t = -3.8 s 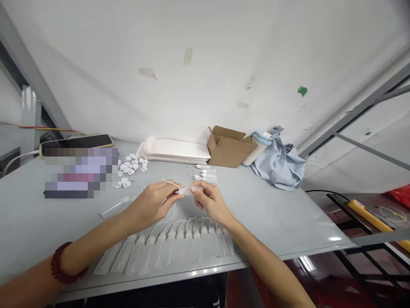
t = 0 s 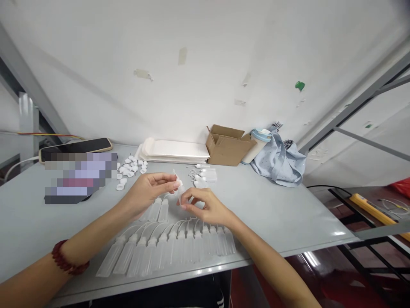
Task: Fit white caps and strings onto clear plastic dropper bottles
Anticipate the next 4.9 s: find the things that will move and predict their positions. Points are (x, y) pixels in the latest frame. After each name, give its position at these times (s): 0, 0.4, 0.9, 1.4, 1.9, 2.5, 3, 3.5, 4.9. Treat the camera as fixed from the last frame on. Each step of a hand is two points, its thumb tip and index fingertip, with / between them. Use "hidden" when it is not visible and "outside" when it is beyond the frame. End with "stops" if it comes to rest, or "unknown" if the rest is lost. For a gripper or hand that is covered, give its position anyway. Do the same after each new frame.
clear plastic dropper bottle: (181, 192) (183, 196) (183, 202) (183, 205) (182, 202) (184, 199) (186, 197) (189, 191) (193, 191)
small white cap: (177, 181) (177, 184) (178, 189) (177, 192) (178, 188) (178, 186) (179, 190) (181, 187) (181, 191)
left hand: (180, 183)/(177, 181) (179, 184)/(179, 185) (180, 191)/(182, 192) (180, 194)/(182, 196) (181, 188)/(182, 188) (182, 188)/(181, 185) (185, 190)/(181, 191) (182, 185)/(180, 184) (183, 191)/(180, 209)
right hand: (183, 206)/(183, 209) (189, 203)/(191, 201) (193, 209)/(196, 205) (191, 212)/(194, 207) (188, 209)/(193, 203) (188, 195)/(180, 207) (185, 196)/(184, 196) (187, 192)/(189, 188) (189, 195)/(187, 189)

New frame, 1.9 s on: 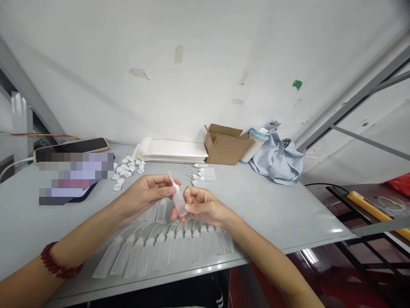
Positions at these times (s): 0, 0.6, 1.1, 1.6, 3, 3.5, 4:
clear plastic dropper bottle: (179, 202) (182, 199) (184, 196) (187, 190) (191, 191) (192, 195) (191, 196)
small white cap: (176, 187) (176, 186) (177, 190) (179, 187) (179, 191) (181, 197) (184, 198)
left hand: (178, 188)/(180, 188) (180, 188)/(179, 184) (183, 189)/(179, 190) (180, 185)/(178, 183) (181, 190)/(178, 209) (183, 198)/(173, 213) (183, 201)/(173, 209)
right hand: (186, 209)/(191, 203) (186, 195)/(178, 207) (183, 196)/(183, 196) (185, 192)/(187, 188) (187, 195)/(185, 189) (188, 194)/(189, 196) (187, 192)/(199, 196)

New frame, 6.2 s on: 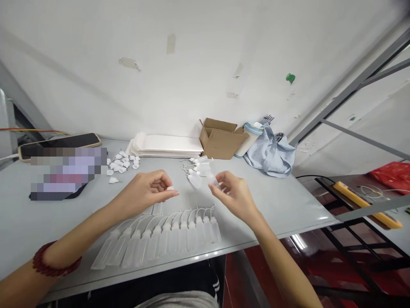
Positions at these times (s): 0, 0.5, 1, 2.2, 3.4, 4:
clear plastic dropper bottle: (211, 181) (181, 176) (183, 182) (185, 186) (182, 187) (182, 183)
small white cap: (170, 188) (170, 175) (174, 182) (175, 186) (175, 188) (173, 183)
left hand: (179, 193)/(168, 192) (175, 178)/(172, 176) (177, 181)/(171, 192) (177, 182)/(174, 186) (181, 191)/(179, 193) (176, 181)/(166, 198)
right hand: (210, 186)/(216, 186) (181, 180)/(184, 176) (188, 181)/(186, 184) (181, 188)/(184, 186) (184, 176)/(188, 187) (181, 189)/(180, 183)

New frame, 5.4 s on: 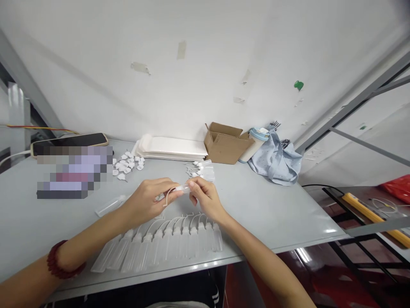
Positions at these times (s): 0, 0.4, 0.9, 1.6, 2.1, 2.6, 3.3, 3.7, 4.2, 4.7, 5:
clear plastic dropper bottle: (185, 189) (188, 181) (206, 174) (208, 180) stops
clear plastic dropper bottle: (218, 238) (218, 238) (218, 238) (217, 239) (217, 219) (187, 178) (185, 187) stops
small white cap: (178, 189) (180, 181) (199, 174) (201, 178) (201, 178) hidden hidden hidden hidden hidden hidden
small white cap: hidden hidden (121, 176) (148, 180) (168, 188) (172, 175) (177, 182) (175, 185) stops
left hand: (180, 192)/(176, 200) (171, 187)/(166, 190) (118, 177)/(124, 175) (147, 181)/(145, 181) (171, 190)/(167, 189) (174, 176)/(172, 172) (180, 183)/(175, 183) (178, 185)/(171, 184) (179, 182)/(174, 187) (181, 189)/(178, 187) (180, 185)/(177, 194)
right hand: (189, 181)/(186, 189) (191, 182)/(185, 176) (208, 168)/(202, 160) (218, 224)/(230, 234) (217, 218)/(229, 228) (182, 180)/(188, 179) (178, 189)/(184, 186) (180, 189)/(183, 185) stops

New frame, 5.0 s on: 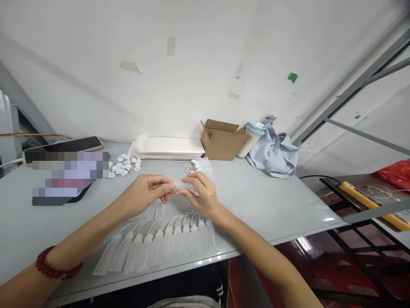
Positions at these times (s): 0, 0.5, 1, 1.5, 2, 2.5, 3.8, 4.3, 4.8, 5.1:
clear plastic dropper bottle: (183, 186) (184, 189) (185, 182) (184, 186) (185, 184) (186, 178) (205, 170) stops
clear plastic dropper bottle: (210, 234) (210, 234) (210, 234) (210, 234) (210, 234) (210, 234) (210, 234) (210, 234) (214, 229) (217, 208)
small white cap: (175, 187) (177, 189) (176, 183) (177, 187) (176, 186) (178, 178) hidden hidden hidden hidden
small white cap: hidden hidden hidden hidden hidden hidden hidden hidden (142, 175) (151, 171)
left hand: (178, 184)/(176, 193) (180, 191)/(179, 193) (179, 183)/(174, 196) (176, 192)/(179, 193) (179, 188)/(169, 205) (163, 177)/(164, 175) (140, 179)/(145, 182) (140, 177)/(147, 176) (142, 177)/(144, 181) (151, 175)/(150, 173)
right hand: (178, 188)/(180, 183) (185, 177)/(186, 194) (184, 183)/(182, 179) (186, 178)/(186, 186) (184, 182)/(183, 185) (188, 176)/(186, 176) unknown

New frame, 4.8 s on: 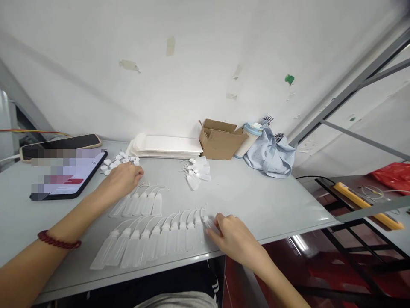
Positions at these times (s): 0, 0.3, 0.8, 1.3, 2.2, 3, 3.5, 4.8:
clear plastic dropper bottle: (211, 227) (214, 205) (174, 179) (177, 179) (177, 182) (180, 181) (179, 177) (189, 168)
small white cap: (140, 173) (149, 169) (163, 168) (169, 175) (170, 180) (172, 181) (170, 178) (181, 168)
left hand: (141, 174)/(142, 179) (150, 173)/(148, 171) (164, 168)/(164, 165) (170, 176)/(168, 174) (173, 180)/(172, 186) (173, 185)/(172, 187) (171, 182)/(170, 183) (154, 170)/(155, 165)
right hand: (212, 229)/(218, 237) (210, 206)/(216, 211) (177, 183)/(173, 186) (182, 180)/(176, 187) (179, 174)/(186, 186) (182, 169)/(180, 186) (182, 174)/(180, 180) (188, 169)/(188, 167)

